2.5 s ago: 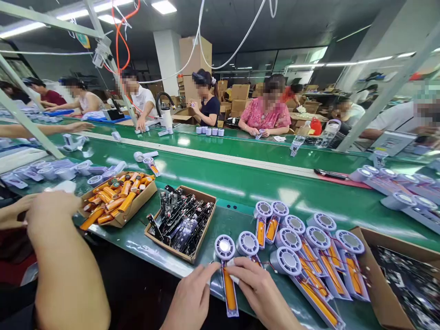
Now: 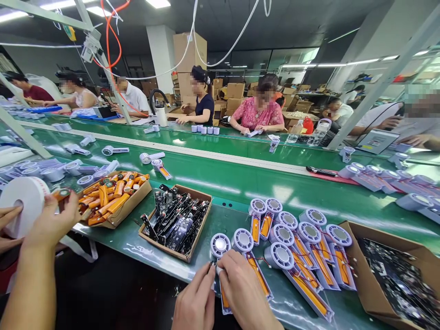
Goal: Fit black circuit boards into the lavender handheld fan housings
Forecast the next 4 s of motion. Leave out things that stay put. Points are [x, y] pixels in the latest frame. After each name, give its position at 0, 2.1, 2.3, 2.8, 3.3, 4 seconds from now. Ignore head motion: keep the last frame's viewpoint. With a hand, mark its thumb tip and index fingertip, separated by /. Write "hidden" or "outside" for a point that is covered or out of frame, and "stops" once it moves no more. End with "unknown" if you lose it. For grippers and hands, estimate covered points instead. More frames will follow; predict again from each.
black circuit board: [212, 267] hidden [231, 298] [235, 294] [235, 289] [224, 267]
left hand: [208, 285]/[218, 270] [214, 260]/[214, 249] [218, 264]/[218, 252] [217, 263]/[225, 253] [217, 264]/[213, 251] [223, 268]/[220, 253]
right hand: [227, 268]/[219, 274] [234, 269]/[230, 271] [234, 313]/[225, 300] [228, 268]/[229, 296] [229, 274]/[226, 274] [230, 284]/[228, 256]

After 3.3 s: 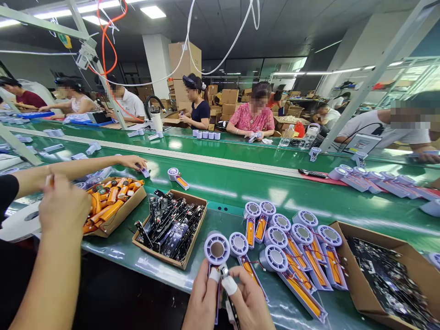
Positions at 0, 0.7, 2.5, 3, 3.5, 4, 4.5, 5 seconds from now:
lavender fan housing with orange battery: [217, 266] [215, 258] [213, 252] stops
black circuit board: [230, 295] [220, 274] [200, 266] stops
black circuit board: hidden hidden hidden [249, 292] [218, 277] [217, 271] [215, 270] hidden
left hand: [212, 270]/[209, 257] [218, 275]/[215, 259] [178, 204]/[176, 203] [258, 298]/[255, 290] [230, 272]/[228, 271] [233, 266]/[230, 268] [232, 265]/[228, 273] unknown
right hand: [223, 280]/[221, 280] [226, 291]/[223, 262] unknown

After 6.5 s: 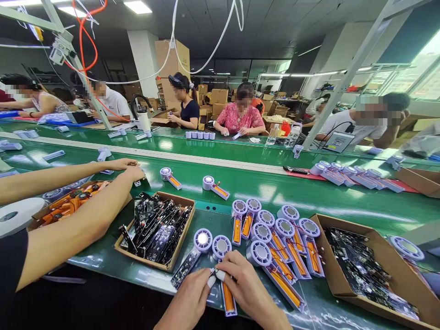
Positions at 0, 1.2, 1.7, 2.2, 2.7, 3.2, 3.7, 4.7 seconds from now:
black circuit board: [211, 273] [205, 277] [203, 275] [203, 280] [203, 276] [209, 274] [206, 275] hidden
left hand: [208, 281]/[216, 290] [210, 272]/[217, 274] [211, 270]/[215, 275] [208, 277]/[216, 267] [210, 273]/[220, 264] [204, 284]/[217, 263] [201, 287]/[223, 275] [209, 287]/[219, 270]
right hand: [222, 271]/[214, 277] [222, 267]/[219, 271] [223, 273]/[214, 275] [224, 273]/[216, 275] [222, 267]/[214, 269] [228, 275]/[221, 277] [222, 271]/[217, 268] [223, 273]/[219, 279]

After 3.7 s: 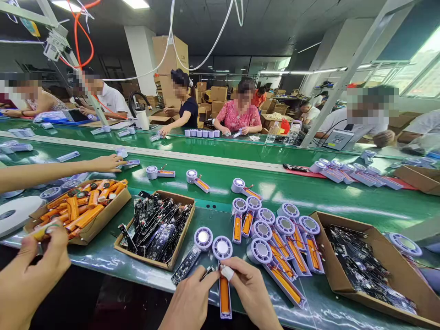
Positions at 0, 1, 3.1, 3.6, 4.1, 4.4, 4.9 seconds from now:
lavender fan housing with orange battery: [223, 267] [224, 264] [224, 271] [225, 267] [223, 264] [221, 258] [225, 255]
black circuit board: [207, 273] hidden [229, 306] [236, 292] [232, 282] [229, 280] [227, 280]
left hand: [202, 285]/[223, 273] [210, 285]/[219, 267] [223, 265]/[225, 268] [227, 278]/[224, 259] [216, 267]/[218, 255] [220, 283]/[224, 264] [221, 262]/[221, 251]
right hand: [224, 269]/[218, 266] [224, 271]/[220, 277] [232, 308]/[230, 316] [234, 277]/[231, 297] [234, 288]/[230, 265] [233, 287]/[228, 260] [233, 300]/[235, 264]

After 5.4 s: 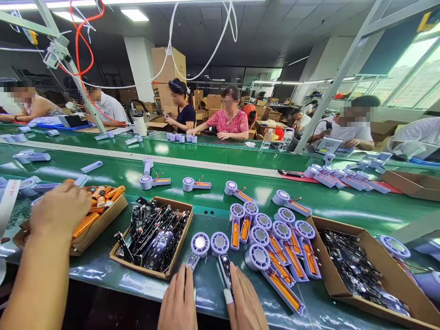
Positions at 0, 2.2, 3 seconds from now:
black circuit board: [188, 269] hidden [201, 279]
right hand: [236, 294]/[232, 267] [230, 286]/[224, 265] [229, 289]/[225, 268]

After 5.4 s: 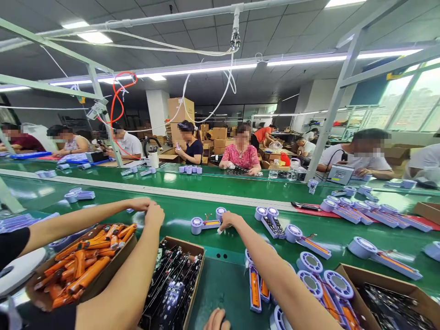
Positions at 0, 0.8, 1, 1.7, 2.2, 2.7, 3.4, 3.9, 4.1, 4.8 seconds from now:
lavender fan housing with yellow battery: [204, 225] [207, 232] [212, 253] outside outside outside outside outside outside outside
lavender fan housing with orange battery: [224, 216] [216, 226] [224, 244] outside outside outside stops
black circuit board: hidden hidden hidden [199, 296] outside outside outside outside outside outside
right hand: [220, 222]/[221, 217] [210, 231]/[212, 227] unknown

